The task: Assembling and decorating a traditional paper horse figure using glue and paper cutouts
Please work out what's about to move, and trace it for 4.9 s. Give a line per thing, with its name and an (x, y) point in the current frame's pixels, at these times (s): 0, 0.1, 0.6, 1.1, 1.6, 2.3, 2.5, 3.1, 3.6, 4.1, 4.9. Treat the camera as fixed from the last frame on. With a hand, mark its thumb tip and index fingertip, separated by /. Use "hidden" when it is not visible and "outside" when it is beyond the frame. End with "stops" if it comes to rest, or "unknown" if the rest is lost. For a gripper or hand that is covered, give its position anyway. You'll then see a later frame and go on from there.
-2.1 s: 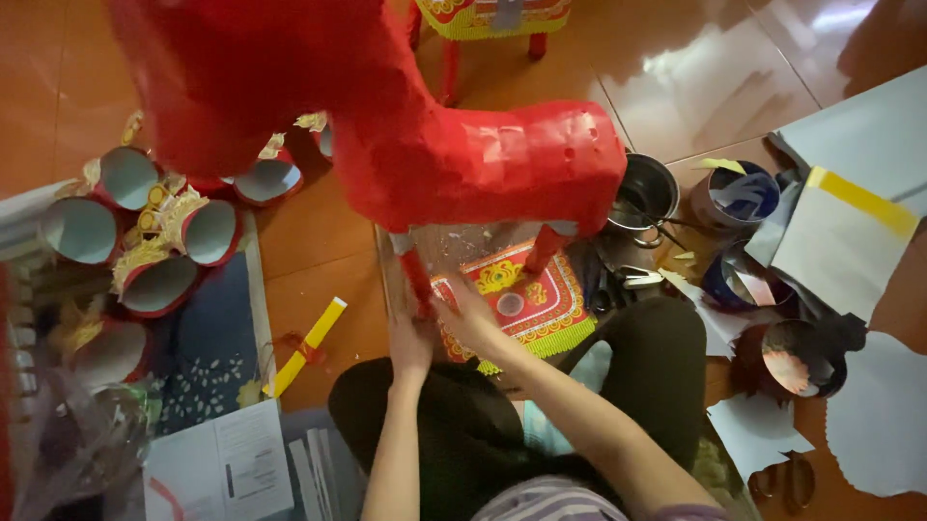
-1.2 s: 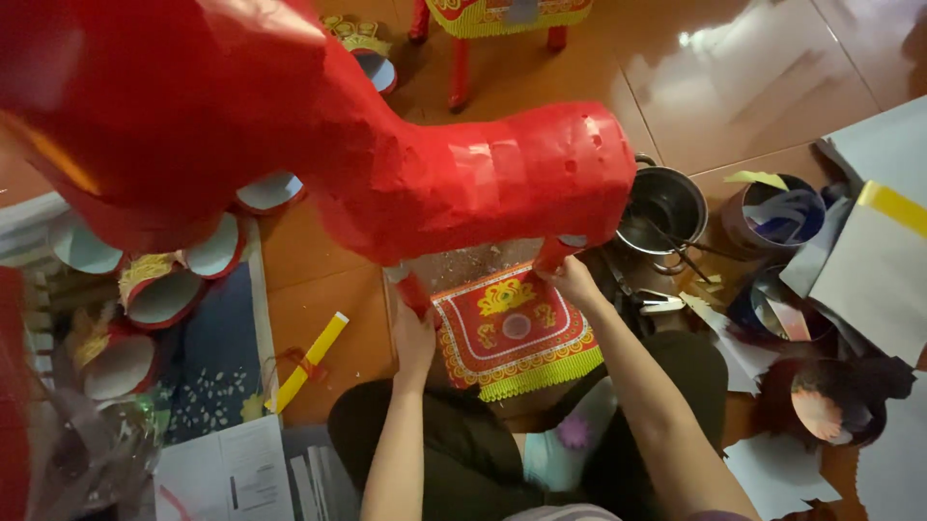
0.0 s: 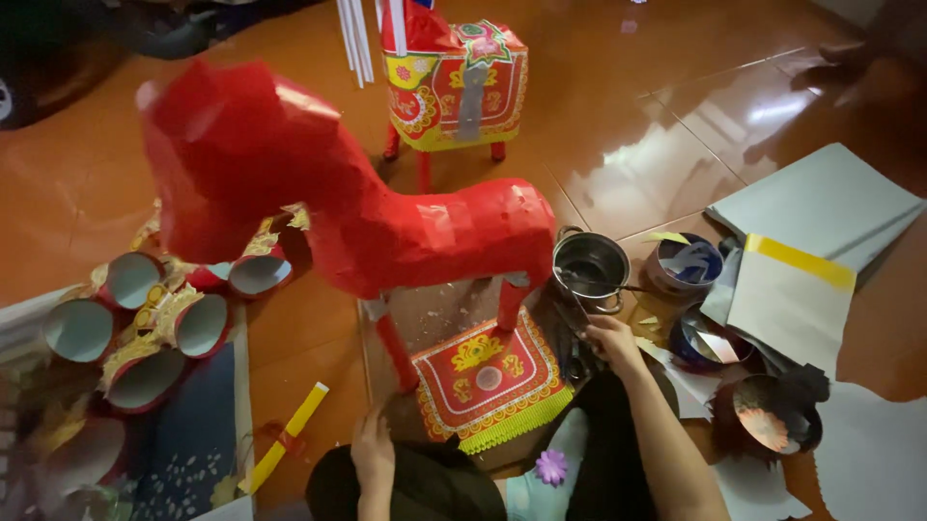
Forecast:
red paper horse: (380, 224) (380, 224) (400, 221) (404, 223) (402, 224) (390, 226) (390, 224) (388, 226) (400, 221) (394, 226) (405, 224)
glue brush: (572, 297) (574, 317) (431, 233) (342, 242) (411, 239) (417, 319) (487, 293) (561, 290) (398, 314) (482, 289) (473, 302)
left hand: (384, 419)/(378, 401) (389, 408)/(382, 391) (421, 383)/(402, 363) (419, 383)/(402, 363) (417, 378)/(407, 367) stops
right hand: (586, 328)/(584, 316) (593, 321)/(593, 310) (485, 294)/(477, 272) (406, 296)/(393, 271) (453, 295)/(445, 276) (457, 351)/(448, 339) (501, 336)/(498, 323) (556, 313)/(558, 308) (426, 347)/(425, 341) (503, 327)/(497, 321) (481, 335)/(482, 325)

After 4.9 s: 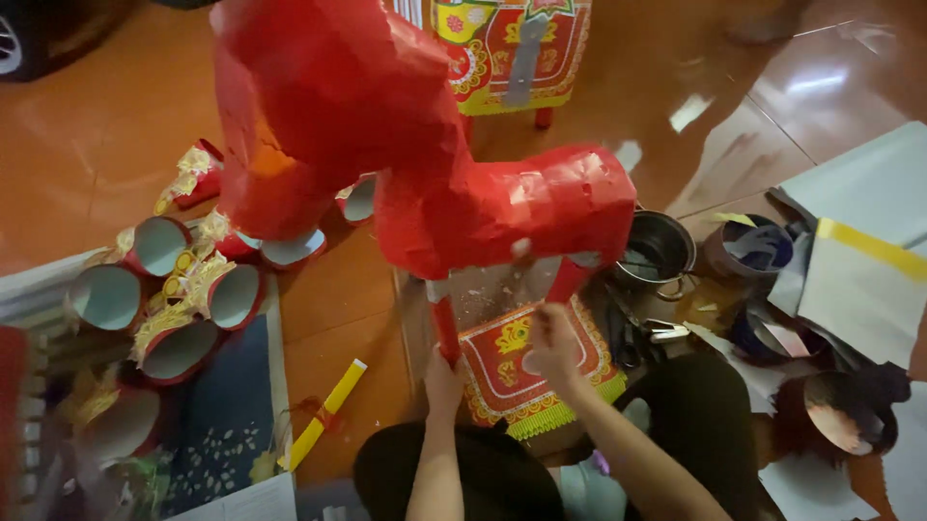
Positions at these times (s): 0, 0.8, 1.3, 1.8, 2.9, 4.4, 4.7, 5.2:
red paper horse: (449, 195) (445, 189) (442, 199) (429, 204) (423, 194) (449, 196) stops
glue brush: (532, 284) (459, 302) (602, 260) (655, 267) (631, 296) (533, 333) (579, 392) (579, 346)
left hand: (462, 356)/(444, 344) (461, 354)/(439, 342) (459, 358)/(444, 345) (434, 317)/(382, 293) (424, 243)/(341, 192) (513, 425)/(495, 383) (516, 427)/(495, 382) (506, 415)/(495, 381)
right hand: (536, 318)/(537, 308) (477, 340)/(473, 332) (600, 294)/(597, 288) (661, 286)/(660, 285) (653, 320)/(648, 314) (564, 347)/(557, 348) (606, 389)/(605, 395) (624, 369)/(618, 362)

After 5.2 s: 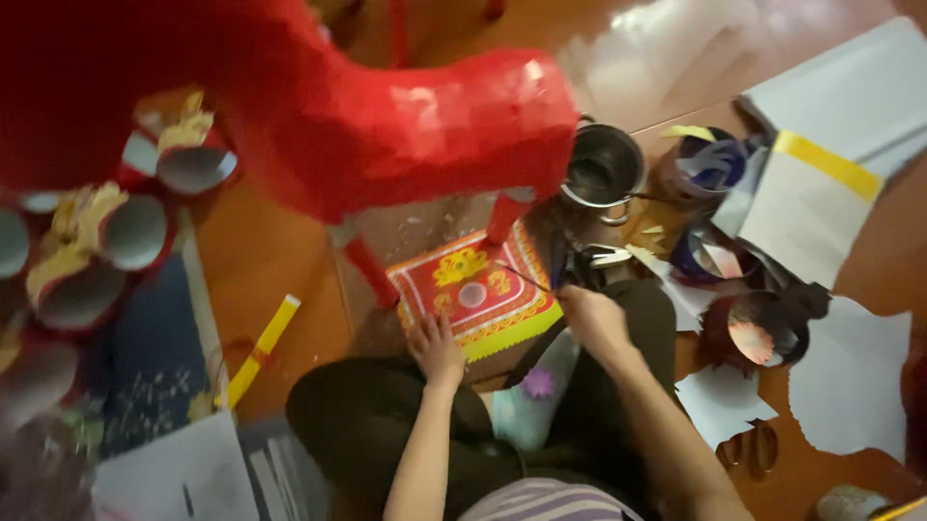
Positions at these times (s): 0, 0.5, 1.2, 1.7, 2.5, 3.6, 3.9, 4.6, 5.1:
glue brush: (524, 278) (600, 175) (619, 198) stops
left hand: (452, 345)/(442, 313) (449, 346)/(436, 327) (428, 356)/(423, 346) (422, 358)/(416, 348) (423, 352)/(417, 341) (498, 361)/(499, 369) (501, 368)/(502, 371) (498, 363)/(494, 370) (440, 347)/(433, 338)
right hand: (565, 303)/(561, 296) (606, 197)/(603, 192) (571, 230)/(573, 204) (682, 267)/(681, 255) (788, 331)/(787, 336) (533, 354)/(532, 361) (520, 365)/(525, 370) (523, 357)/(517, 355) (541, 344)/(542, 340)

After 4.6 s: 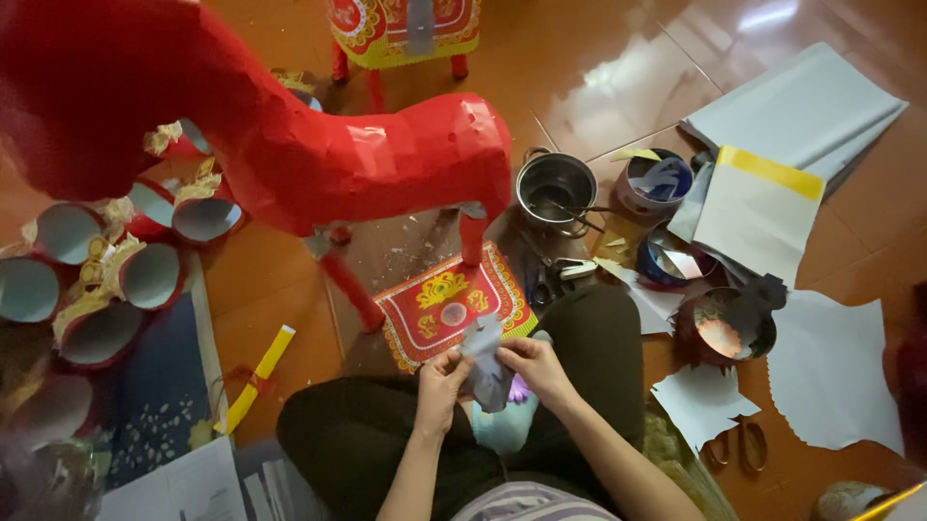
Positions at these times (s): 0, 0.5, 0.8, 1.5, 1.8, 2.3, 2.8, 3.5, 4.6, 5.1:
silver paper cutout: (487, 362) (500, 351) (523, 348) (499, 329) (446, 318) (462, 344) (464, 339) (443, 305) stops
silver paper cutout: hidden (429, 363) (318, 345) (311, 334) stops
left hand: (473, 359)/(469, 366) (425, 355)/(418, 347) (316, 341)/(290, 342) (364, 330)/(359, 333) (417, 293)/(437, 292) (434, 345)/(436, 307) (445, 334)/(442, 305) (426, 319)/(423, 308) (451, 319)/(447, 286) (458, 316)/(454, 285)
right hand: (497, 354)/(492, 353) (513, 341)/(514, 339) (532, 340)/(530, 317) (498, 327)/(499, 293) (470, 335)/(465, 307) (459, 334)/(459, 301) (456, 328)/(440, 308) (450, 302)/(452, 299) (453, 319)/(463, 300) (458, 327)/(466, 306)

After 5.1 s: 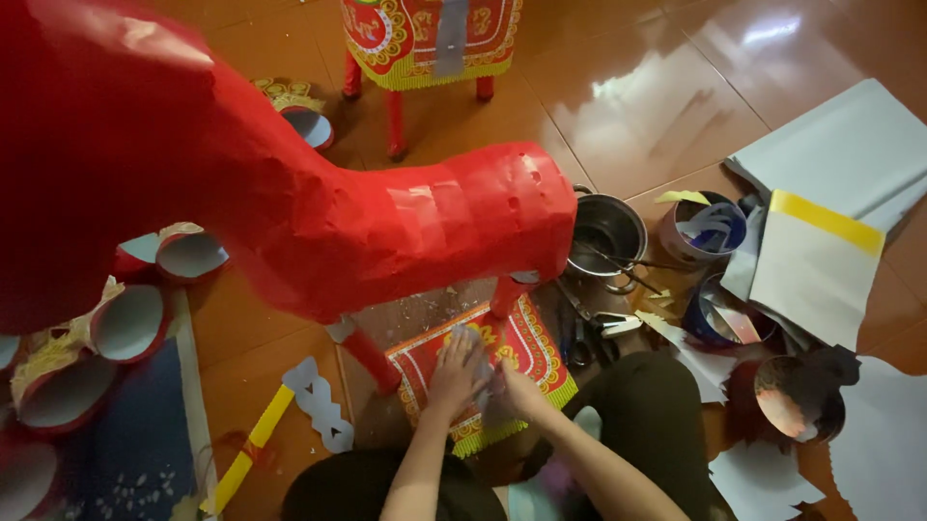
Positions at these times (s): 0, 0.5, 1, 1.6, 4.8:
red and yellow paper saddle panel: (481, 373) (481, 373) (481, 373) (483, 379) (506, 439)
silver paper cutout: (478, 369) (487, 392) (477, 374) (477, 374) hidden
left hand: (488, 381)/(485, 345) (479, 370)/(482, 345) (469, 444)/(481, 414) (465, 432)/(465, 412) unknown
right hand: (488, 392)/(496, 367) (493, 450)/(484, 423) (515, 427)/(500, 414) (516, 410)/(494, 399) (564, 420)/(555, 411)

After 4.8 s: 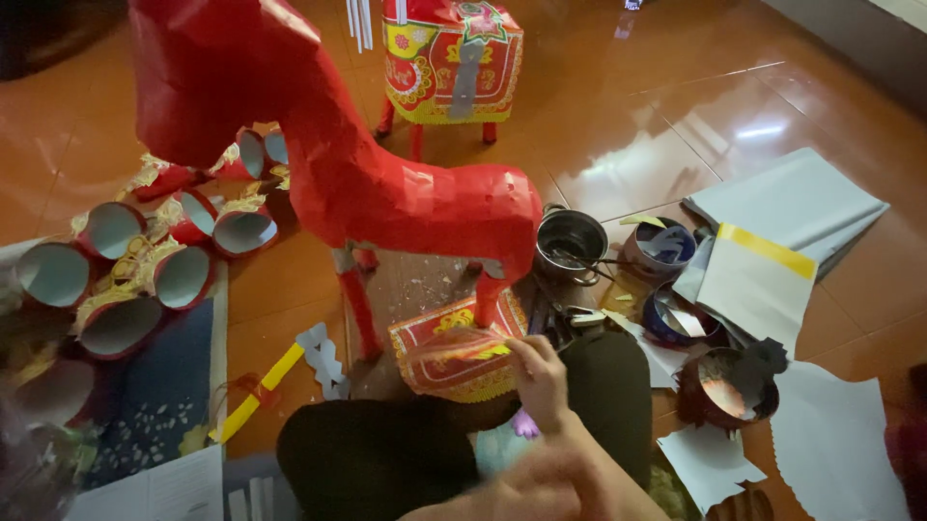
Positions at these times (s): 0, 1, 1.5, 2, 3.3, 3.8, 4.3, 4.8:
red paper horse: (355, 188) (355, 188) (373, 186) (378, 196) (370, 190) stops
red and yellow paper saddle panel: (461, 349) (445, 421) (438, 376) (457, 375) (472, 323) (469, 269) stops
silver paper cutout: hidden (450, 416) (442, 370) (454, 374) (475, 324) (473, 269) (477, 262) (479, 276)
right hand: (511, 353)/(504, 344) (511, 331)/(512, 323) (485, 313)/(491, 313) (496, 298)/(500, 290) (558, 273)/(559, 273) (555, 223)/(555, 228) (554, 212)/(557, 218) (548, 215)/(551, 219)

